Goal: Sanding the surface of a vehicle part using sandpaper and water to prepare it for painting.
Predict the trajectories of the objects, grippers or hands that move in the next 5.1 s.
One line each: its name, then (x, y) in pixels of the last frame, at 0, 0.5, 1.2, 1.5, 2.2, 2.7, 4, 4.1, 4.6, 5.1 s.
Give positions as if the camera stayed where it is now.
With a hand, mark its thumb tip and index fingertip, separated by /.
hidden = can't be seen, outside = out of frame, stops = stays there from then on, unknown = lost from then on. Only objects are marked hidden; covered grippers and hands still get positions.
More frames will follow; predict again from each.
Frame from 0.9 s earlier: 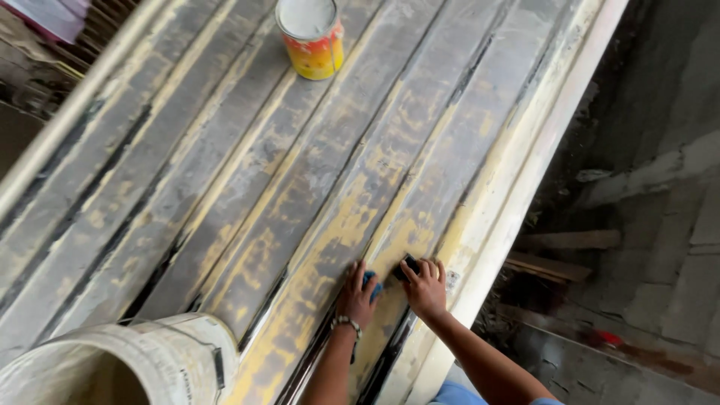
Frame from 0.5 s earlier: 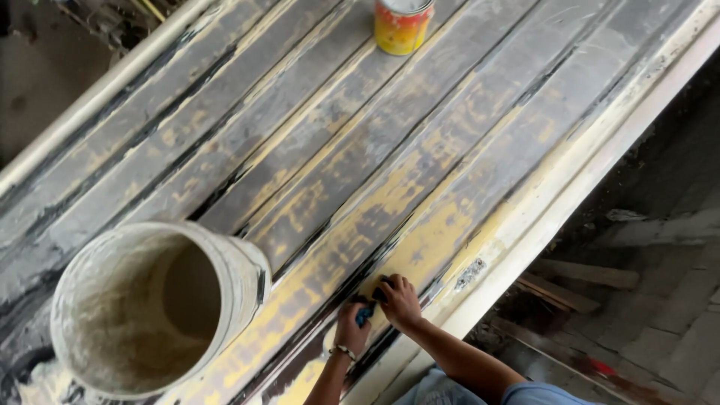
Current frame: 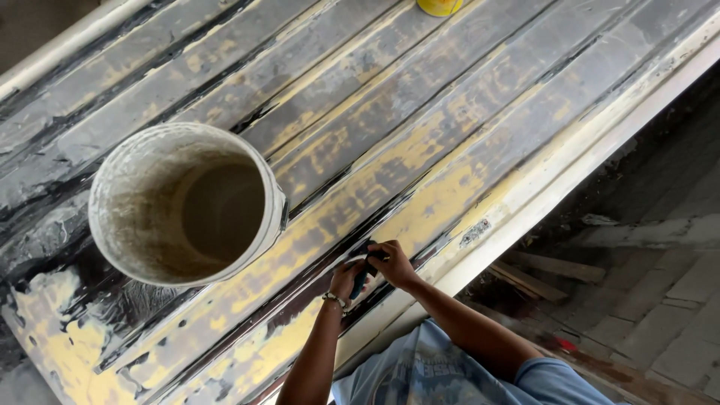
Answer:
blue cloth rag: (359, 282) (347, 295) (403, 222) (485, 142) (445, 166) (428, 201) (454, 160) (426, 173) (493, 140) (472, 189)
black sandpaper block: (375, 258) (365, 260) (404, 182) (419, 151) (439, 154) (412, 201) (415, 198) (406, 194) (404, 208) (424, 207)
left hand: (360, 262)/(364, 262) (350, 271)/(357, 267) (409, 222)/(407, 218) (483, 152)/(475, 144) (440, 147)/(439, 147) (409, 197)/(412, 197) (415, 192)/(414, 187) (406, 190)/(404, 185) (402, 199)/(403, 197) (423, 200)/(423, 193)
right hand: (370, 262)/(371, 249) (368, 265)/(368, 248) (392, 223)/(387, 230) (444, 148)/(426, 152) (444, 152)/(440, 146) (427, 212)/(429, 188) (448, 175)/(452, 151) (421, 200)/(418, 178) (486, 139)/(493, 130) (447, 228)/(441, 212)

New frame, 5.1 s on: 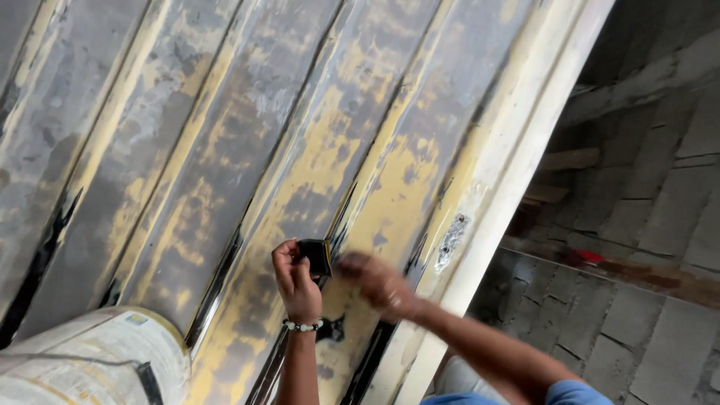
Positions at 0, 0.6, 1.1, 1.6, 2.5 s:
blue cloth rag: (378, 203) (378, 279) (442, 156) (385, 308) (385, 308)
black sandpaper block: (315, 256) (359, 234) (358, 234) (384, 230) (413, 240)
left hand: (304, 255)/(299, 240) (347, 234)/(338, 213) (347, 235)/(341, 216) (374, 231)/(372, 215) (504, 214)/(486, 172)
right hand: (360, 298)/(340, 273) (390, 298)/(381, 275) (431, 188)/(437, 158) (463, 241)/(441, 199) (509, 107)/(520, 84)

